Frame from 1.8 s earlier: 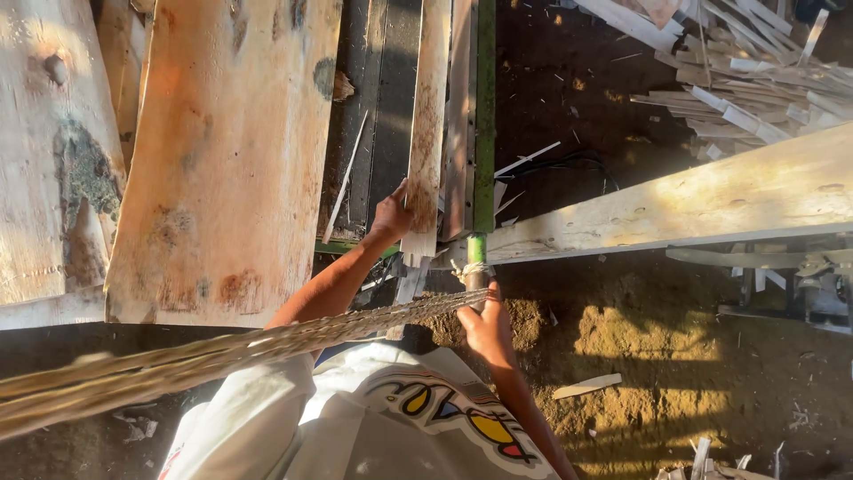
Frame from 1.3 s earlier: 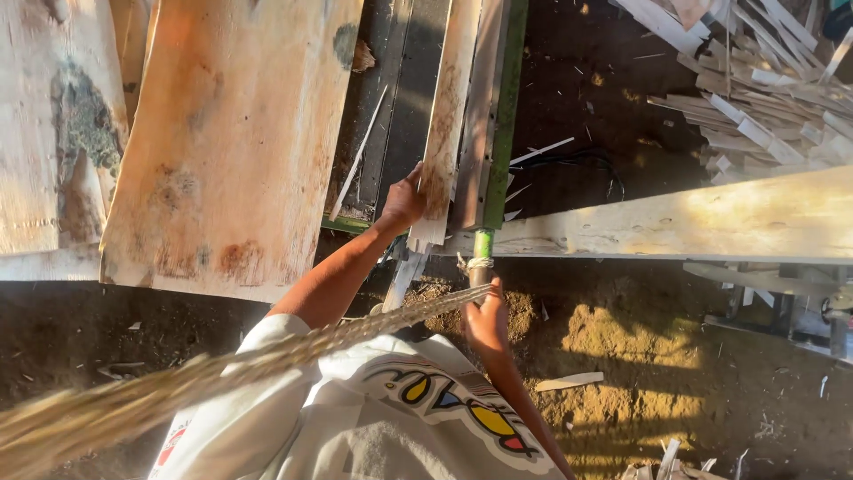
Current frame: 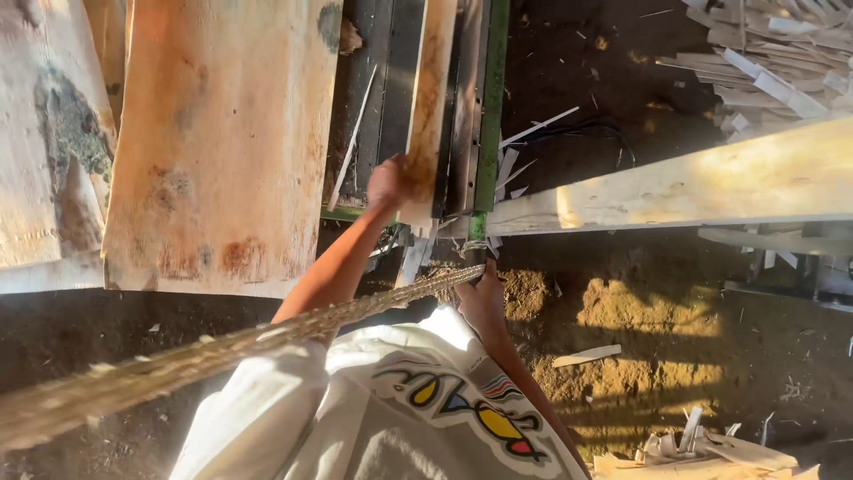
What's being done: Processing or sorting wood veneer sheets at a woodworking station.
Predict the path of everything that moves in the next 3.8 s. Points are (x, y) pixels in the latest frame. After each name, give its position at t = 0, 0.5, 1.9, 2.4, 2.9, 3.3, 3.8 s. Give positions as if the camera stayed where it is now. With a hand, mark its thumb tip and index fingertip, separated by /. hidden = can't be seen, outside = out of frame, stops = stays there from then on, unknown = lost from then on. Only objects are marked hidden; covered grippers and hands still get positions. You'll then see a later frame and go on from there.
narrow veneer strip: (429, 104) (375, 53) (266, 194) outside (165, 55) (272, 105) (235, 131)
green cutter blade lever: (484, 127) (499, 100) (503, 162) stops
left hand: (416, 172)/(408, 160) (328, 194)/(316, 180) (74, 227)/(37, 203) (75, 194)/(64, 173) (191, 82)/(196, 67) (231, 48)/outside (187, 90)/(159, 61)
right hand: (465, 279)/(478, 260) (491, 283)/(477, 265) (338, 185)/(352, 163) (299, 193)/(303, 182) (377, 290)/(394, 262) (429, 288)/(431, 281) (450, 269)/(448, 273)

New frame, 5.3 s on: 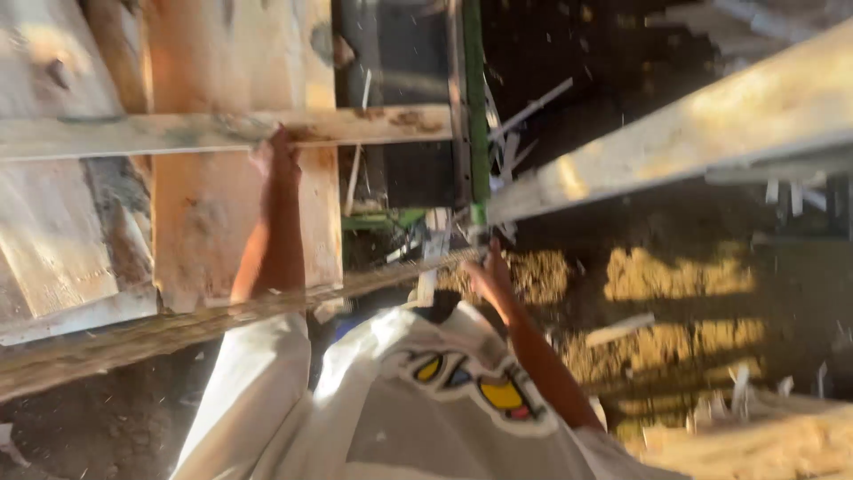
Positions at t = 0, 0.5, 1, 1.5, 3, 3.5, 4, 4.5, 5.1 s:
narrow veneer strip: (220, 132) (143, 185) (207, 250) (46, 340) hidden hidden hidden hidden hidden
wide veneer sheet: (240, 93) (240, 93) (240, 93) (240, 93) (231, 137) (239, 106) (302, 113) (350, 105) (338, 89)
green cutter blade lever: (472, 120) (510, 94) (496, 87) stops
left hand: (280, 123)/(276, 126) (284, 193)/(280, 187) (267, 264)/(265, 260) (114, 353)/(110, 338) (182, 290)/(148, 262) (192, 273)/(197, 258) (257, 257)/(264, 252) (324, 259)/(325, 245) (370, 215)/(366, 203)
right hand: (469, 266)/(489, 240) (521, 255)/(505, 239) (454, 299)/(454, 291) (350, 285)/(349, 280) (327, 291)/(342, 265) (317, 264)/(331, 249) (388, 263)/(386, 254) (440, 257)/(436, 245) (372, 262)/(356, 238)

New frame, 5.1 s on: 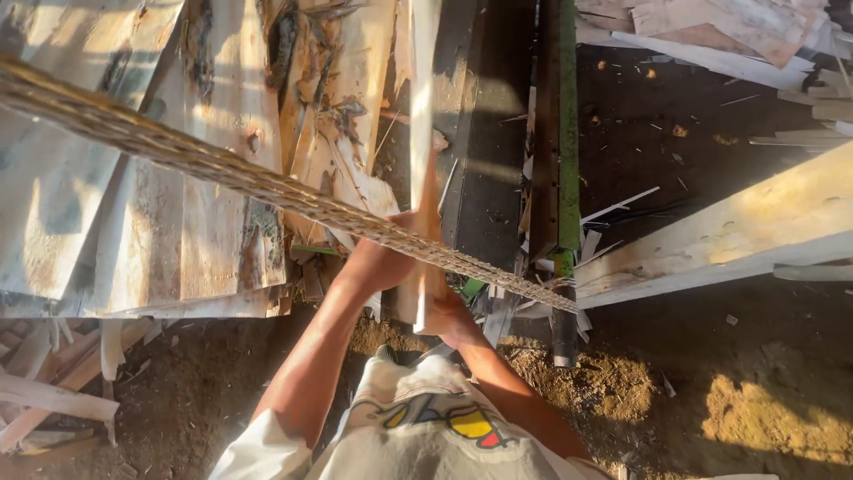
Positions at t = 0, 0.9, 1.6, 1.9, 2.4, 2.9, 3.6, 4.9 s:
wide veneer sheet: (424, 153) (446, 182) (445, 187) (449, 174) (452, 161) (459, 169) (459, 160) (459, 150)
green cutter blade lever: (558, 153) (558, 153) (558, 153) (559, 169) (561, 160) (560, 179) (555, 182) (561, 166)
left hand: (429, 244)/(428, 235) (410, 316)/(409, 304) (391, 338)/(386, 321) (400, 310)/(397, 295) (414, 263)/(407, 245) (418, 258)/(413, 242) (422, 233)/(416, 221) (406, 263)/(401, 252)
right hand: (427, 299)/(418, 277) (508, 326)/(505, 315) (565, 314)/(548, 308) (544, 316)/(556, 291) (552, 315)/(562, 285) (544, 324)/(559, 307) (536, 322)/(551, 307) (548, 312)/(553, 306)

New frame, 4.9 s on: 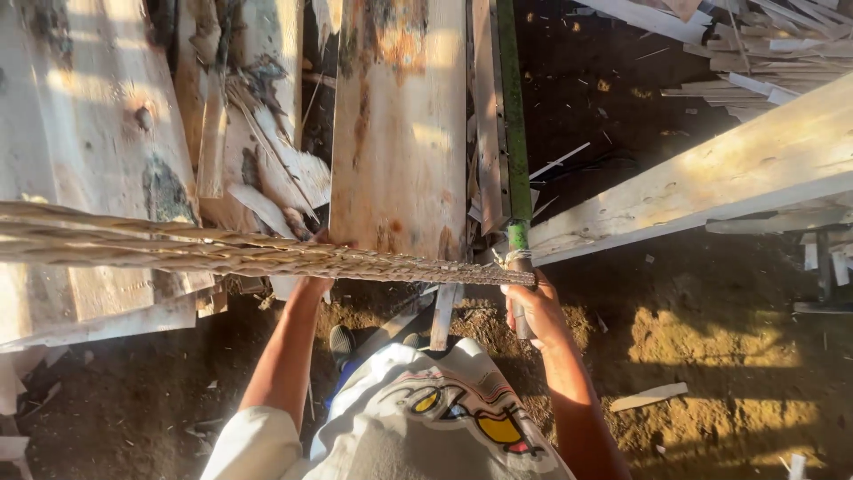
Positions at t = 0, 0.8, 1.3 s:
wide veneer sheet: (400, 120) (403, 160) (385, 182)
left hand: (352, 247)/(346, 234) (354, 344)/(348, 322) (319, 365)/(314, 346)

